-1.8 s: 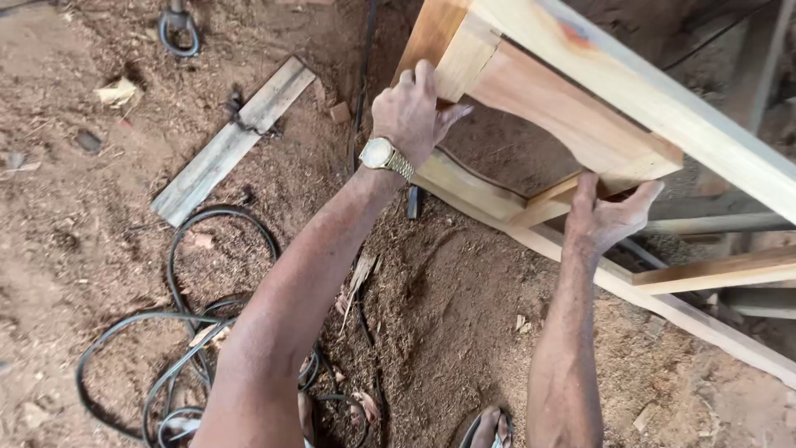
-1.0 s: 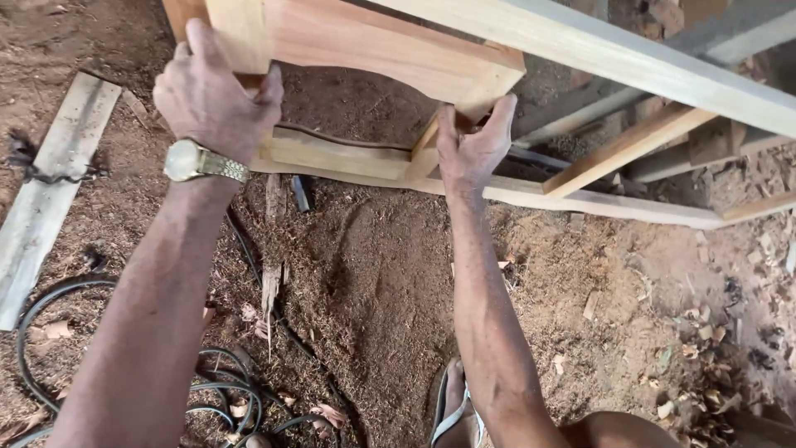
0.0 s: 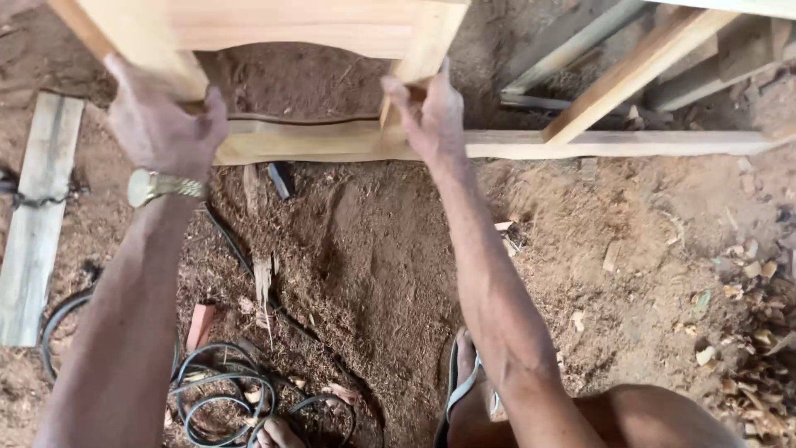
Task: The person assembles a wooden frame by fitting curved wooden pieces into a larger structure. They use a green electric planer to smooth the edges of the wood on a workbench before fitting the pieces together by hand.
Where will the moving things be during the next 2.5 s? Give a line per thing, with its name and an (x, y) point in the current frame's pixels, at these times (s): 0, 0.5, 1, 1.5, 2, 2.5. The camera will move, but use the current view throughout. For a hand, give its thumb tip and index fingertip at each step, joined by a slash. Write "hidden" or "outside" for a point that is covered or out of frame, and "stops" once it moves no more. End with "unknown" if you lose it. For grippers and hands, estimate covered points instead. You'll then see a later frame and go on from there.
small wooden door frame with curved rails: (292, 68) (267, 101) (279, 156) (340, 205) (346, 212) (401, 193)
left hand: (202, 83)/(104, 43) (198, 145)/(133, 107) (208, 244)/(177, 205) (390, 331)/(374, 254) (413, 328)/(362, 233) (487, 329)/(439, 257)
right hand: (391, 80)/(423, 55) (368, 91)/(412, 56) (371, 100)/(392, 63) (367, 110)/(384, 91) (361, 113)/(378, 93) (381, 110)/(398, 31)

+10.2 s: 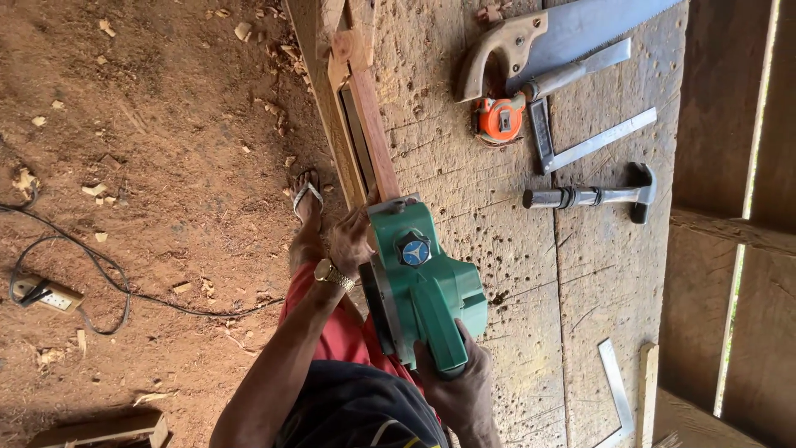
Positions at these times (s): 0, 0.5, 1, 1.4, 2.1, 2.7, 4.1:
small wooden door frame with curved rails: (367, 143) (365, 141) (366, 164) (354, 157) (370, 190) (365, 181) (370, 155)
green electric planer: (423, 286) (415, 249) (389, 143) (414, 170) (518, 381) (517, 364) (440, 296)
left hand: (389, 237)/(374, 186) (382, 226)/(380, 207) (388, 242)/(381, 211) (376, 245)/(371, 210) (366, 215)/(367, 204) (377, 141)/(372, 169) (394, 245)/(375, 198)
right hand: (416, 344)/(428, 339) (406, 306)/(418, 301) (379, 194)/(391, 180) (413, 242)/(423, 225) (510, 404)/(520, 391) (513, 389)/(519, 379) (441, 350)/(449, 341)

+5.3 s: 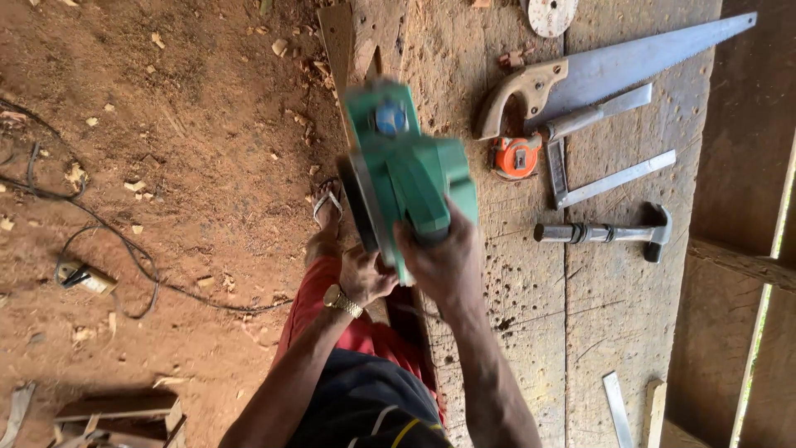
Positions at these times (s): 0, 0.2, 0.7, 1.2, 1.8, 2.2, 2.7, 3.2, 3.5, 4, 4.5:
small wooden door frame with curved rails: (373, 187) (373, 185) (386, 185) (387, 185) (382, 171) (382, 159) (385, 187) (395, 179) (303, 260) (397, 186) (396, 165)
green electric planer: (404, 174) (420, 151) (492, 351) (449, 335) (433, 289) (422, 225) (408, 119) (542, 384) (534, 407) (497, 370) (454, 346)
left hand: (403, 266)/(395, 248) (404, 266)/(392, 230) (408, 262)/(384, 214) (392, 266)/(384, 216) (391, 255)/(391, 231) (395, 257)/(388, 260) (395, 265)/(384, 227) (386, 223)/(388, 212) (356, 252)/(341, 250) (409, 128)/(402, 138) (373, 148)/(375, 135)
right hand: (399, 224)/(411, 208) (404, 209)/(428, 186) (482, 407)/(492, 404) (444, 386)/(450, 384) (427, 340)/(436, 339) (415, 278)/(426, 276) (403, 176)/(418, 167) (527, 401)/(536, 397) (528, 422)/(531, 416) (523, 410)/(500, 409) (444, 395)/(455, 386)

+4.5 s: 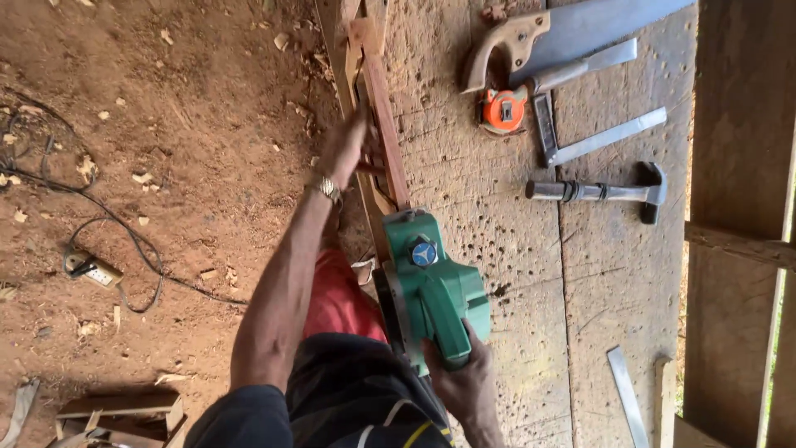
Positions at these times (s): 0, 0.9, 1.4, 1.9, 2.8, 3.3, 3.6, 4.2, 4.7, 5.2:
small wooden door frame with curved rails: (379, 131) (373, 128) (352, 157) (380, 134) (193, 204) outside outside outside outside outside
green electric planer: (433, 292) (413, 215) (398, 81) (572, 266) (577, 276) hidden hidden hidden hidden hidden
left hand: (354, 108)/(359, 104) (369, 128)/(375, 142) (352, 165)/(360, 156) (429, 218)/(397, 175) (39, 212)/(78, 183) outside outside outside outside outside
right hand: (423, 341)/(434, 333) (404, 265)/(414, 258) (377, 134)/(409, 104) (563, 287)/(570, 284) (490, 257)/(544, 248) outside outside outside outside outside

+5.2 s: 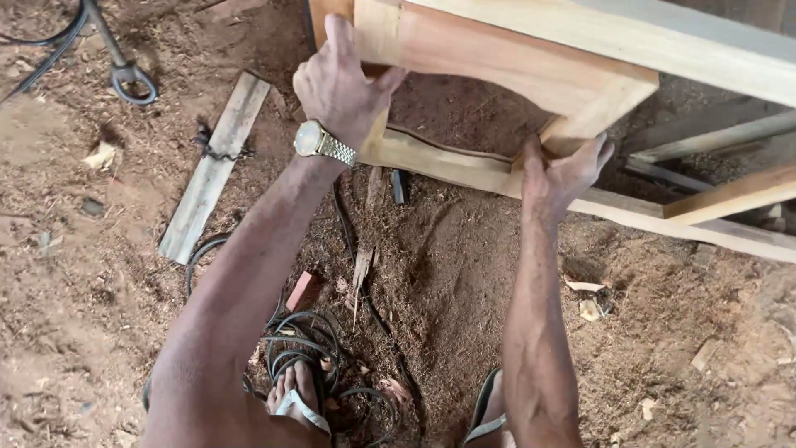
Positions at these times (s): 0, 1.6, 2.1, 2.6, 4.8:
small wooden door frame with curved rails: (479, 100) (454, 156) (486, 113) (475, 120) (494, 93)
left hand: (400, 69)/(341, 26) (366, 131)/(327, 115) (366, 140)/(353, 106) (370, 150)/(365, 117) (412, 8)/(409, 2)

